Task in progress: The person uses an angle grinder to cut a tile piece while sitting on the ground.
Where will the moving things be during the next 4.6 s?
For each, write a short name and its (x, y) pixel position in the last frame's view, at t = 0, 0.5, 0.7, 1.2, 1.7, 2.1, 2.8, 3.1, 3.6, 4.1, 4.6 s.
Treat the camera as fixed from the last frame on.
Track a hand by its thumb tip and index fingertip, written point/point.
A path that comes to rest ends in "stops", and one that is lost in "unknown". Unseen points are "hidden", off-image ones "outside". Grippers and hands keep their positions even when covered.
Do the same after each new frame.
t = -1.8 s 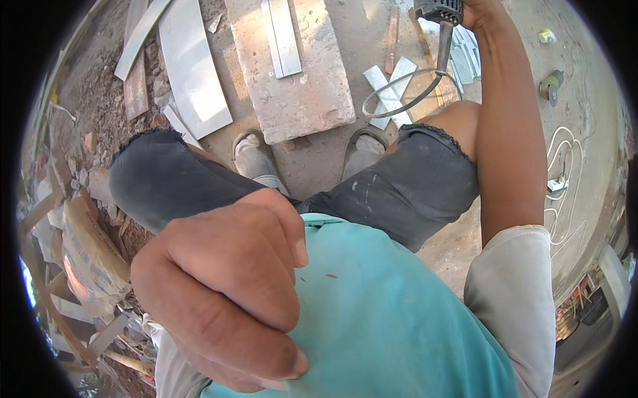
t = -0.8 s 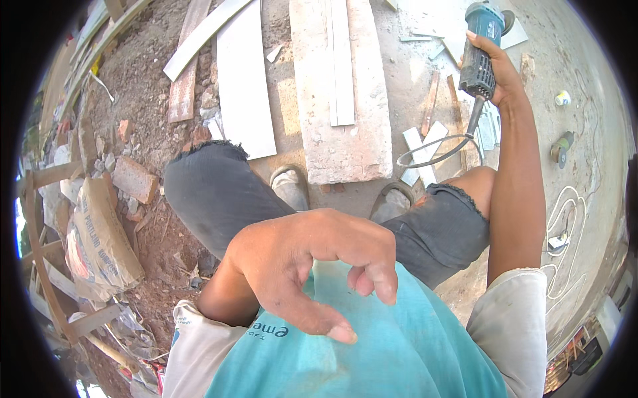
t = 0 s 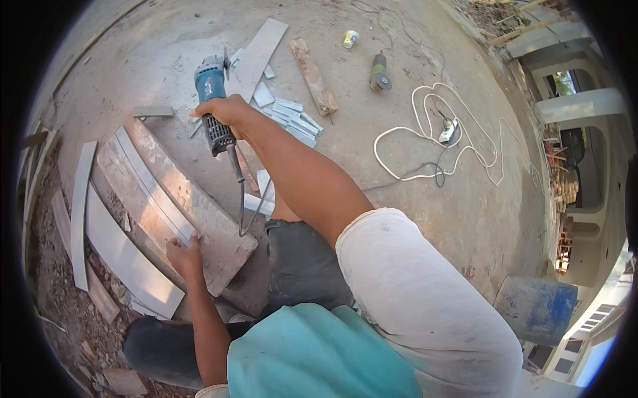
teal angle grinder: (213, 99) (214, 100) (217, 98) (219, 99) (173, 130) (139, 164) (129, 177) stops
narrow white tile strip with cut line: (150, 189) (152, 190) (156, 189) (153, 176) (155, 176) (156, 175) (151, 164) stops
left hand: (194, 234)/(175, 240) (198, 230)/(177, 236) (203, 232)/(180, 238) (206, 214)/(186, 221) (194, 215)/(166, 241) (197, 213)/(174, 239) (199, 214)/(177, 243) stops
right hand: (196, 114)/(209, 117) (196, 117)/(217, 113) (199, 113)/(213, 116) (207, 113)/(215, 116) (168, 150)/(179, 149) (138, 187)/(147, 179) (128, 202)/(138, 193) (129, 198)/(138, 190) (128, 199)/(138, 193) stops

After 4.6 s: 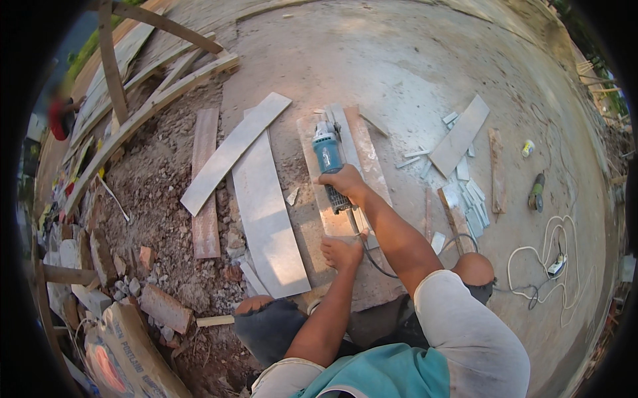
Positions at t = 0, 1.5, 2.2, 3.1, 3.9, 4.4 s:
teal angle grinder: (329, 162) (334, 168) (334, 169) (335, 172) stops
right hand: (318, 180)/(328, 182) (322, 187)/(330, 187) (322, 186)/(331, 187) (323, 190)/(332, 191) stops

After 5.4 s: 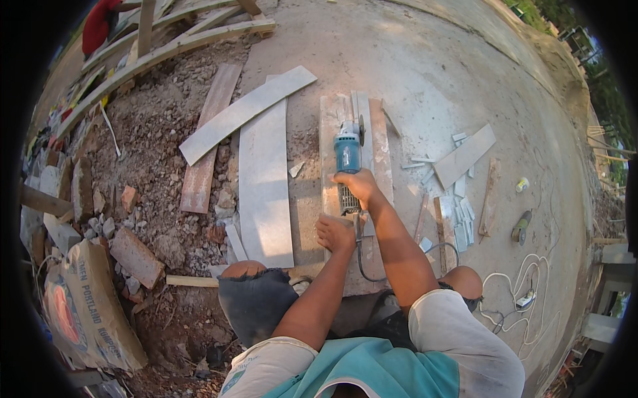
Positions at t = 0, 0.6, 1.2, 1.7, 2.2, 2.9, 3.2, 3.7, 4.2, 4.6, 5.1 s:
teal angle grinder: (348, 162) (348, 162) (349, 169) (349, 168) (349, 169) (349, 173) (348, 174) (348, 176) (349, 176) (348, 177) (381, 187)
left hand: (362, 221)/(324, 218) (362, 220)/(324, 217) (351, 219)/(323, 216) (354, 220)/(323, 217) (358, 221)/(323, 217) (346, 222)/(325, 217) (347, 223)/(325, 216) (345, 220)/(326, 217) (347, 219)/(325, 217) (345, 219)/(325, 216) (358, 229)/(322, 224)
right hand: (332, 178)/(340, 179) (333, 177)/(339, 179) (333, 182)/(340, 187) (333, 183)/(339, 187) (333, 183)/(339, 187) (335, 188)/(340, 191) (335, 188)/(340, 192) (335, 189)/(340, 194) (336, 190)/(340, 195) (335, 191)/(339, 195) (363, 202)/(369, 204)

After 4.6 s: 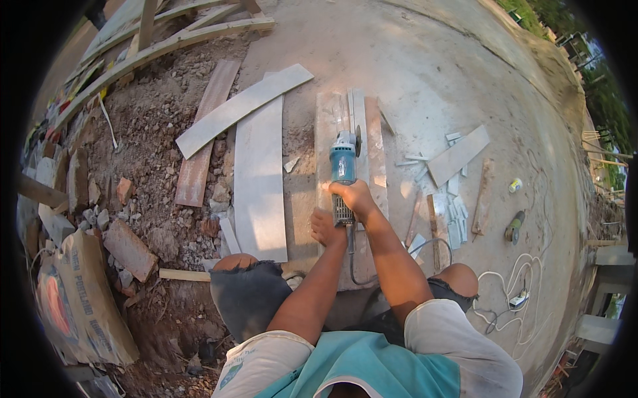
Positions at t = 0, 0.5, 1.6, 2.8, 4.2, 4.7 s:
teal angle grinder: (343, 172) (375, 182) (342, 176) (342, 178) stops
left hand: (339, 215)/(319, 212) (352, 225)/(316, 219) (334, 228)/(313, 221) stops
right hand: (329, 185)/(334, 189) (358, 195)/(363, 198) (325, 193)/(332, 194) (325, 193)/(332, 195) (327, 193)/(333, 196) (327, 196)/(333, 200)

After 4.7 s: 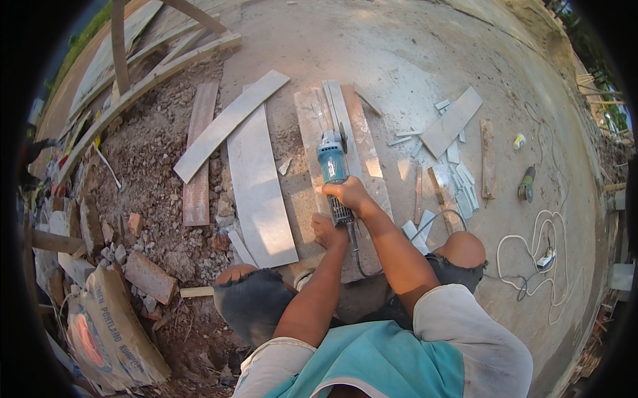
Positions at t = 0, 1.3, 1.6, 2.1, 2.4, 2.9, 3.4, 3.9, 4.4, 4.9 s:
teal angle grinder: (334, 172) (336, 179) (337, 177) (432, 160) (443, 162) (448, 162) (444, 159) (438, 158) stops
narrow white tile strip with cut line: (349, 151) (351, 154) (350, 154) (346, 147) (344, 149) (313, 152) (307, 181) (319, 179) (316, 165) (338, 169)
left hand: (342, 218)/(321, 217) (341, 216)/(321, 217) (342, 214)/(320, 216) (345, 142)/(327, 136) (352, 140)/(327, 133) (318, 139)/(299, 146) (294, 174)/(291, 185) (285, 176)/(275, 174) (300, 175)/(300, 185) (337, 179)/(333, 182)
right hand: (321, 190)/(329, 192) (323, 196)/(332, 198) (326, 193)/(334, 194) (420, 176)/(423, 176) (432, 178)/(434, 176) (438, 175)/(436, 175) (433, 173)/(432, 173) (427, 170)/(426, 171) (426, 163)/(424, 168) (424, 169)/(425, 172)

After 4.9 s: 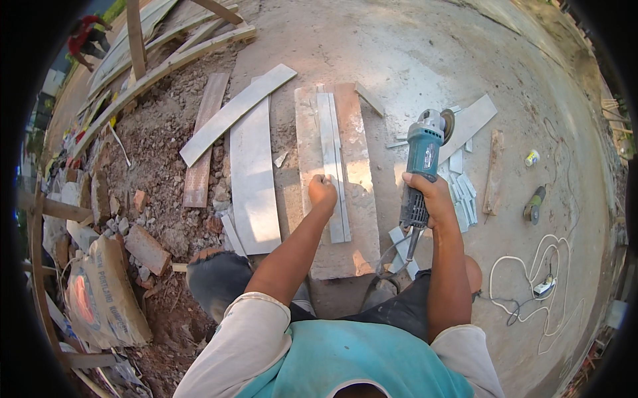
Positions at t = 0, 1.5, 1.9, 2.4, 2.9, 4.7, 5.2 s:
teal angle grinder: (423, 165) (316, 118) (317, 118) (316, 121) (318, 119) (318, 126) (318, 132)
left hand: (329, 176)/(326, 179) (332, 193)/(304, 193) (332, 193)/(304, 193) (332, 196)/(305, 197) (334, 192)/(306, 194) stops
right hand: (408, 177)/(411, 179) (303, 136)/(314, 136) (303, 133)/(314, 134) (303, 134)/(314, 138) (304, 133)/(315, 137) (305, 141)/(314, 144) (305, 146)/(316, 149)

